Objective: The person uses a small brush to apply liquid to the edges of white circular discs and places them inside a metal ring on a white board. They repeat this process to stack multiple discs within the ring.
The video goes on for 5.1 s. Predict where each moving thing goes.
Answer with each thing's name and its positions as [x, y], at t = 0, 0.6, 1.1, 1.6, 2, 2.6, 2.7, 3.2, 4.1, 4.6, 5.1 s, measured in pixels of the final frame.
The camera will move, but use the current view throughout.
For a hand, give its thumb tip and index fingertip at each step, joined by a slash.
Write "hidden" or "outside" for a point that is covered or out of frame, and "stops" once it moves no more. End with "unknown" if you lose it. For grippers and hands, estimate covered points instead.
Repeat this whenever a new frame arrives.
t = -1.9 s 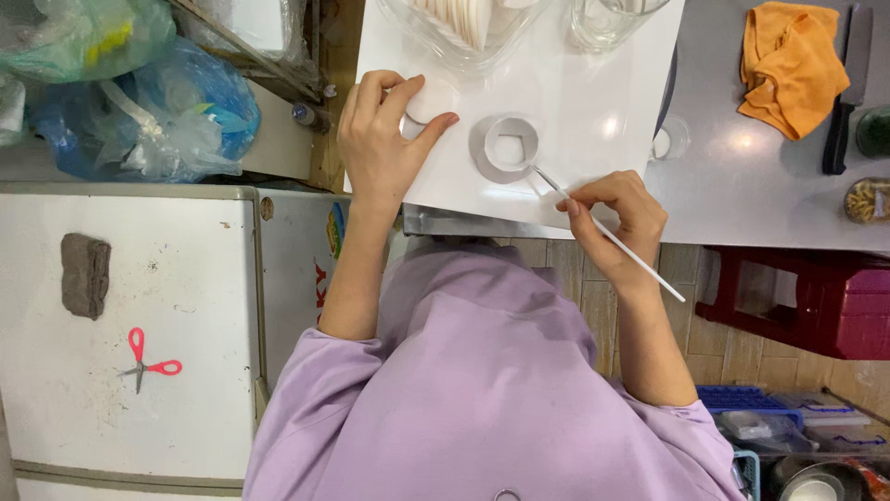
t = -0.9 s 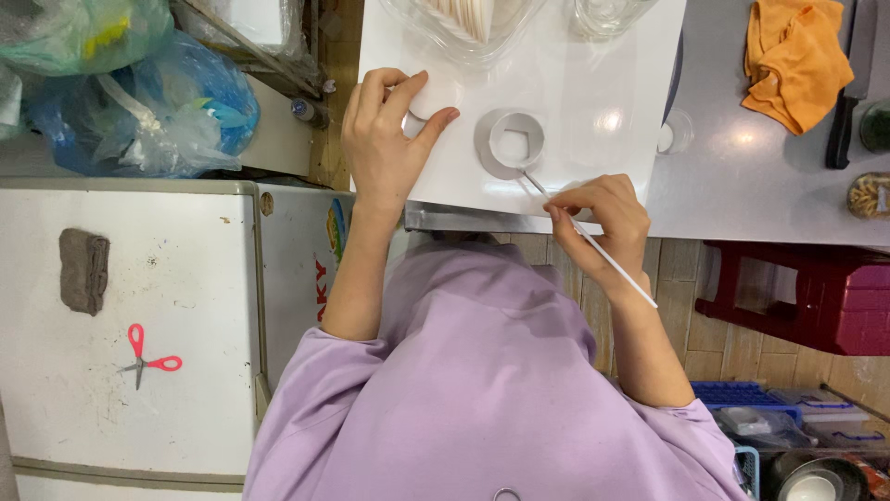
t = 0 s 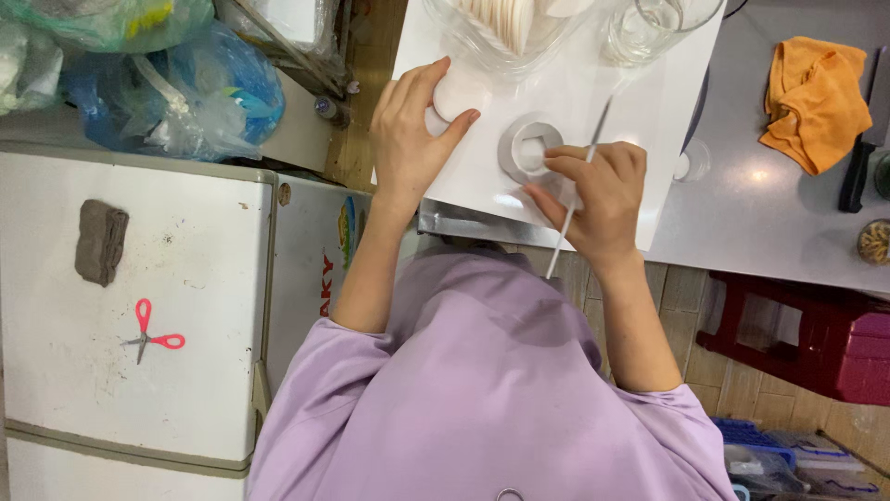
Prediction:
thin white brush: [580, 186] [616, 187] [613, 188] [636, 193] [631, 201] [626, 203] [612, 212] [629, 218] [662, 174] [600, 183] [597, 181]
ring lined with white discs: [533, 149] [533, 149] [533, 149] [533, 149] [533, 149] [533, 149] [533, 149] [533, 149] [534, 128] stops
thin white disc: [459, 95] [459, 95] [459, 95] [457, 103] [482, 128] [519, 172] [540, 184] [552, 196] [590, 146] [532, 161] [531, 160]
left hand: [477, 117]/[447, 61] [480, 115]/[455, 63] [480, 119]/[460, 65] [473, 111]/[456, 91] [484, 108]/[476, 112] [520, 157]/[514, 159] [531, 172]/[530, 169] [536, 188]/[532, 188] [532, 165]/[524, 140] [512, 146]/[490, 121] [512, 147]/[488, 122]
right hand: [528, 184]/[556, 166] [570, 167]/[588, 160] [569, 166]/[585, 162] [591, 169]/[602, 166] [588, 172]/[599, 166] [583, 184]/[594, 172] [572, 189]/[580, 181] [578, 187]/[613, 203] [616, 131]/[650, 156] [556, 145]/[591, 169] [556, 144]/[589, 168]

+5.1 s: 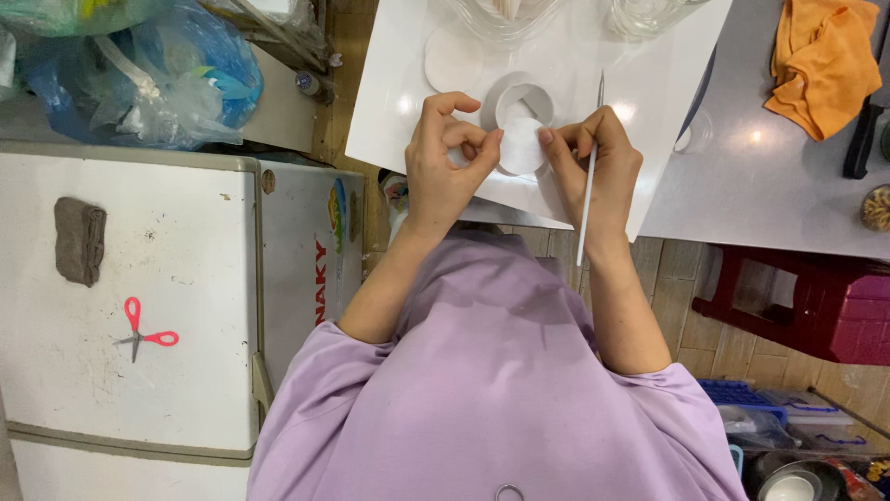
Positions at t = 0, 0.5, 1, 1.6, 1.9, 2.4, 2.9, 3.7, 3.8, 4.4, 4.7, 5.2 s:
thin white brush: [591, 167] [590, 162] [576, 152] [587, 159] [574, 175] [868, 66] [754, 140] [637, 216] [637, 220] [618, 223] [604, 233] [653, 203]
ring lined with white discs: [521, 107] [521, 107] [521, 107] [521, 107] [521, 107] [523, 145] [522, 142] [521, 132] stops
left hand: [500, 133]/[472, 107] [505, 133]/[487, 115] [526, 141]/[512, 137] [517, 143]/[505, 138] [511, 146]/[502, 138] [523, 176]/[504, 162] [547, 160]/[534, 152] [543, 156]/[524, 134] [538, 161]/[518, 123] [533, 164]/[513, 119] [530, 163]/[512, 116] [471, 103]/[456, 52]
right hand: [546, 128]/[582, 154] [540, 126]/[582, 148] [537, 143]/[554, 140] [555, 147]/[564, 154] [543, 156]/[547, 160] [804, 13]/[799, 1] unknown

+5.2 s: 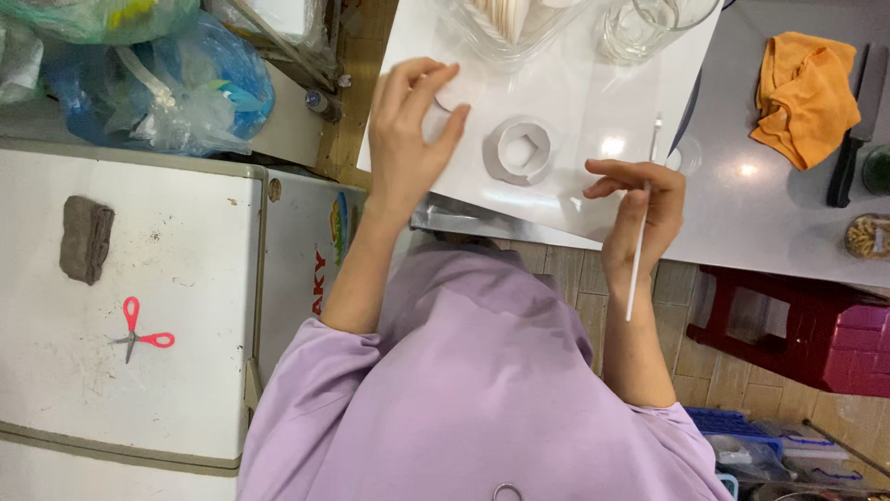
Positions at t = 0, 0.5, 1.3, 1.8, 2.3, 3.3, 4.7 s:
thin white brush: [644, 217] [619, 215] [663, 196] [652, 197] [606, 195] [585, 192] [576, 184]
thin white disc: [458, 85] [451, 83] [598, 155] [585, 160] [530, 175] [521, 178] [522, 182]
left hand: [475, 118]/[463, 70] [455, 96]/[443, 48] [535, 175]/[528, 164] [536, 177]/[525, 166] [506, 171]/[495, 172] [497, 171]/[484, 175] [519, 182]/[514, 168]
right hand: [634, 195]/[625, 174] [605, 183]/[588, 172] [620, 149]/[632, 149] [608, 155]/[621, 155] [556, 168]/[575, 170] [542, 162]/[575, 183] [546, 185]/[571, 195]

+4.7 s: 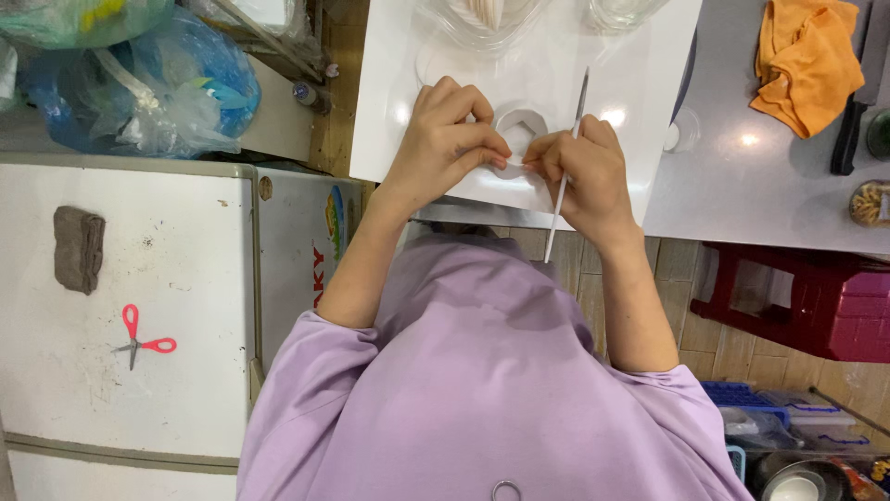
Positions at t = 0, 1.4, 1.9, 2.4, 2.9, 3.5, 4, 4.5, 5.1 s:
thin white brush: [567, 164] [704, 127] outside [625, 214] [619, 224] [597, 235] [614, 227] [648, 186] [700, 160]
thin white disc: [447, 63] [447, 63] [447, 63] [447, 63] [447, 63] [447, 63] [447, 63] [444, 67] [619, 150]
left hand: [509, 166]/[503, 152] [462, 91]/[439, 42] [454, 79]/[430, 41] [447, 75]/[426, 43] [448, 76]/[425, 39] [448, 75]/[426, 41] [448, 77]/[425, 41] [437, 68]/[418, 39] [563, 180]/[548, 147]
right hand: [537, 167]/[562, 177] [673, 75]/[669, 51] outside [585, 185]/[608, 194] [579, 195]/[604, 205] [562, 206]/[588, 216] [578, 197]/[603, 209] [625, 171]/[608, 166] [641, 137]/[653, 136]

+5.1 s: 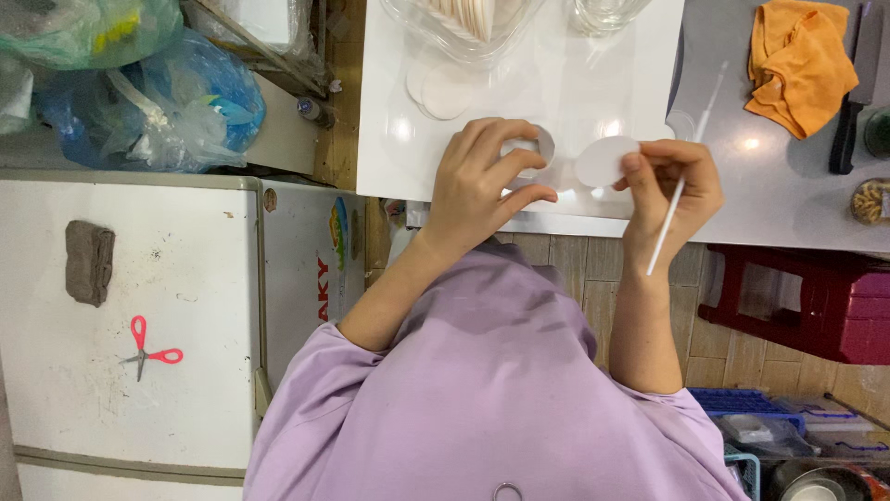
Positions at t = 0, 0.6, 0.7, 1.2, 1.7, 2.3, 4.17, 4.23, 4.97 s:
thin white brush: [686, 168] [604, 171] [602, 169] [601, 165] [599, 164] [596, 159] outside outside [612, 237]
thin white disc: [606, 161] [525, 176] [525, 179] [526, 179] [524, 178] [533, 172] hidden hidden hidden
left hand: [552, 192]/[536, 160] [508, 166]/[497, 170] [507, 167]/[495, 172] [507, 171]/[493, 176] [506, 170]/[492, 177] [536, 183]/[521, 169] [518, 190]/[505, 171] [516, 188]/[504, 172] [527, 188]/[518, 148]
right hand: [627, 148]/[640, 147] [548, 168]/[567, 135] [546, 166]/[571, 123] [544, 160]/[572, 116] [541, 161]/[570, 116] [534, 171]/[549, 136] outside outside/[702, 10] [577, 199]/[567, 190]

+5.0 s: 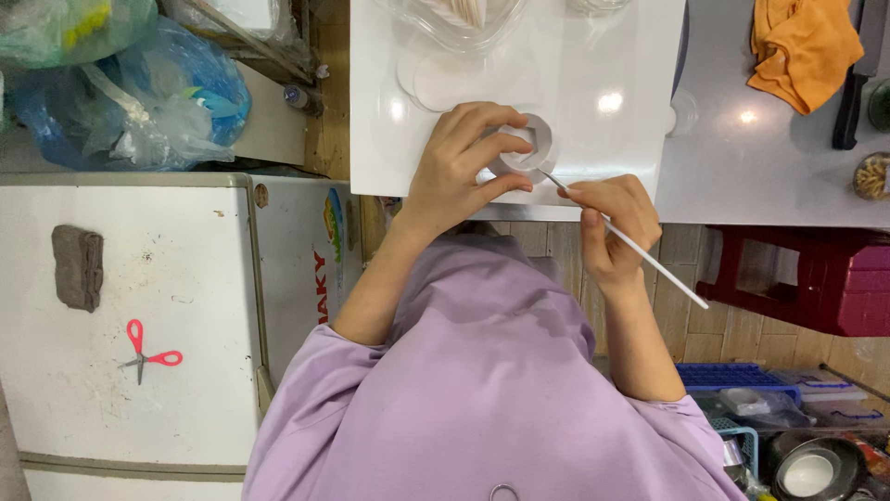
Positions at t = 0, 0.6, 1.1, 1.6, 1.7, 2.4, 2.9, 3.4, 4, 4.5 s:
thin white brush: [623, 238] [601, 249] [589, 252] [626, 238] [636, 229] [632, 213] [637, 216] [573, 166] [575, 159] [661, 183]
ring lined with white discs: [521, 143] [522, 146] [520, 145] [522, 144] [522, 144] [506, 130] stops
thin white disc: [444, 84] [444, 84] [444, 84] [444, 84] [444, 84] [444, 84] [413, 91] [512, 171] [506, 161] [609, 163]
left hand: [532, 189]/[521, 148] [527, 184]/[523, 147] [530, 183]/[522, 146] [533, 179]/[523, 138] [526, 174]/[523, 134] [450, 100]/[422, 53] [413, 86]/[394, 76] [512, 173]/[481, 138] [488, 136]/[465, 125] [487, 139]/[476, 111]
right hand: [585, 200]/[574, 190] [564, 211]/[559, 205] [555, 211]/[551, 206] [590, 197]/[578, 192] [608, 190]/[592, 179] [610, 178]/[605, 165] [605, 174]/[608, 169] [529, 155]/[556, 159] [529, 133]/[566, 154] [640, 140]/[652, 174]

